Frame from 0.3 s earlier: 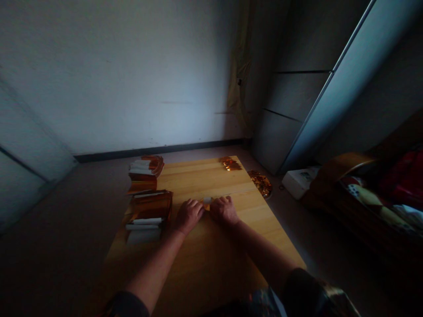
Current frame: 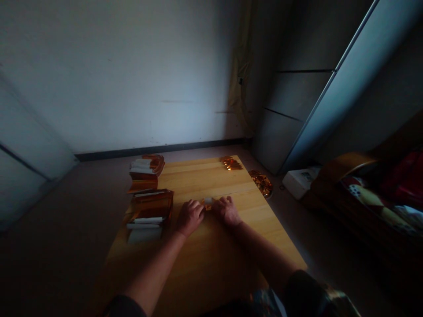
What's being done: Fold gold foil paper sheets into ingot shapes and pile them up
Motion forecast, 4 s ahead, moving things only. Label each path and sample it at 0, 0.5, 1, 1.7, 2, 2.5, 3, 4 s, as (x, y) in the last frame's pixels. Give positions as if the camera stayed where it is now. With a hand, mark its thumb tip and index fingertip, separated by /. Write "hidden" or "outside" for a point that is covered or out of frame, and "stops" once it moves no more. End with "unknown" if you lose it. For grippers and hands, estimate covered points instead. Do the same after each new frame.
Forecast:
left hand: (203, 212)/(205, 210) (199, 205)/(204, 203) (201, 202)/(202, 202) (201, 202)/(202, 202) (202, 201)/(203, 202) (202, 201)/(202, 202) (202, 203)/(206, 203) (203, 205)/(205, 203)
right hand: (213, 209)/(212, 210) (217, 202)/(214, 202) (216, 199)/(216, 200) (217, 199)/(216, 200) (219, 200)/(217, 200) (219, 199)/(217, 200) (219, 200)/(217, 203) (213, 199)/(212, 200)

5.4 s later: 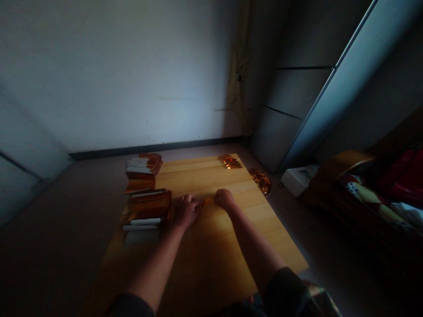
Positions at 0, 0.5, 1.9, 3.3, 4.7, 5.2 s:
folded gold foil paper ingot: (208, 201) (202, 202) stops
left hand: (201, 205)/(204, 202) (199, 206)/(203, 203) (198, 211)/(199, 210) (197, 204)/(198, 197) (195, 204)/(196, 196) (192, 204)/(195, 199)
right hand: (218, 201)/(215, 199) (207, 200)/(204, 198) (208, 200)/(205, 198) (203, 204)/(203, 206) (204, 202)/(204, 205) (205, 201)/(205, 203)

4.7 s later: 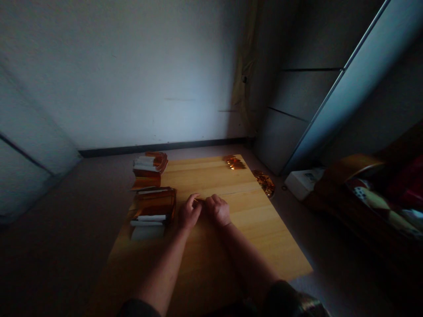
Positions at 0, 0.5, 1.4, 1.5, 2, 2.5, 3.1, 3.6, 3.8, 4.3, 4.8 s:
left hand: (199, 203)/(200, 195) (195, 203)/(199, 198) (205, 202)/(191, 186) (205, 203)/(191, 186) (199, 201)/(191, 188) (201, 206)/(199, 191) (199, 204)/(196, 190) (198, 207)/(200, 193) (198, 204)/(199, 194) (196, 202)/(198, 199) (199, 200)/(200, 201)

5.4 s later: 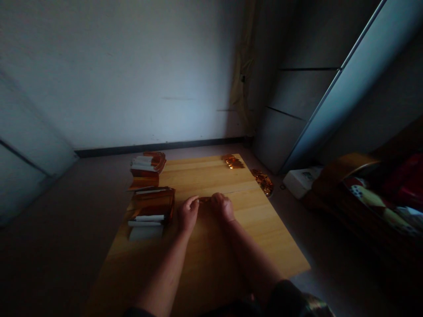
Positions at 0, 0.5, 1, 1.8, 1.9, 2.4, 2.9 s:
folded gold foil paper ingot: (205, 200) (208, 198) (224, 189) (239, 170) stops
left hand: (196, 201)/(198, 197) (199, 203)/(198, 196) (198, 206)/(200, 200) (199, 207)/(201, 206) stops
right hand: (214, 198)/(212, 201) (219, 199)/(215, 200) (233, 190)/(230, 191) (248, 173)/(246, 172) (248, 172)/(246, 171) (248, 170)/(246, 169) (239, 174)/(238, 174)

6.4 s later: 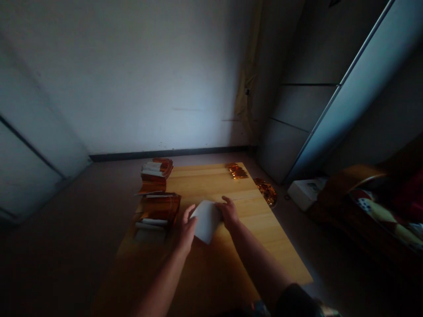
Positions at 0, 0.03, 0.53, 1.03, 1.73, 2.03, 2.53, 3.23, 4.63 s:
gold foil sheet with white back: (206, 220) (207, 221) (213, 224) (212, 216) (209, 211) stops
left hand: (197, 215)/(197, 206) (198, 217)/(197, 206) (194, 237)/(209, 223) (206, 227)/(209, 225) (206, 214)/(200, 197) (206, 212)/(200, 199) (206, 213)/(205, 208) (206, 214)/(205, 209) (203, 217)/(206, 209)
right hand: (216, 203)/(220, 195) (217, 204)/(221, 195) (215, 204)/(210, 201) (216, 212)/(212, 209) (218, 204)/(219, 208) (216, 207)/(219, 206) (220, 206)/(220, 205) (220, 206)/(219, 208) (217, 208)/(218, 209)

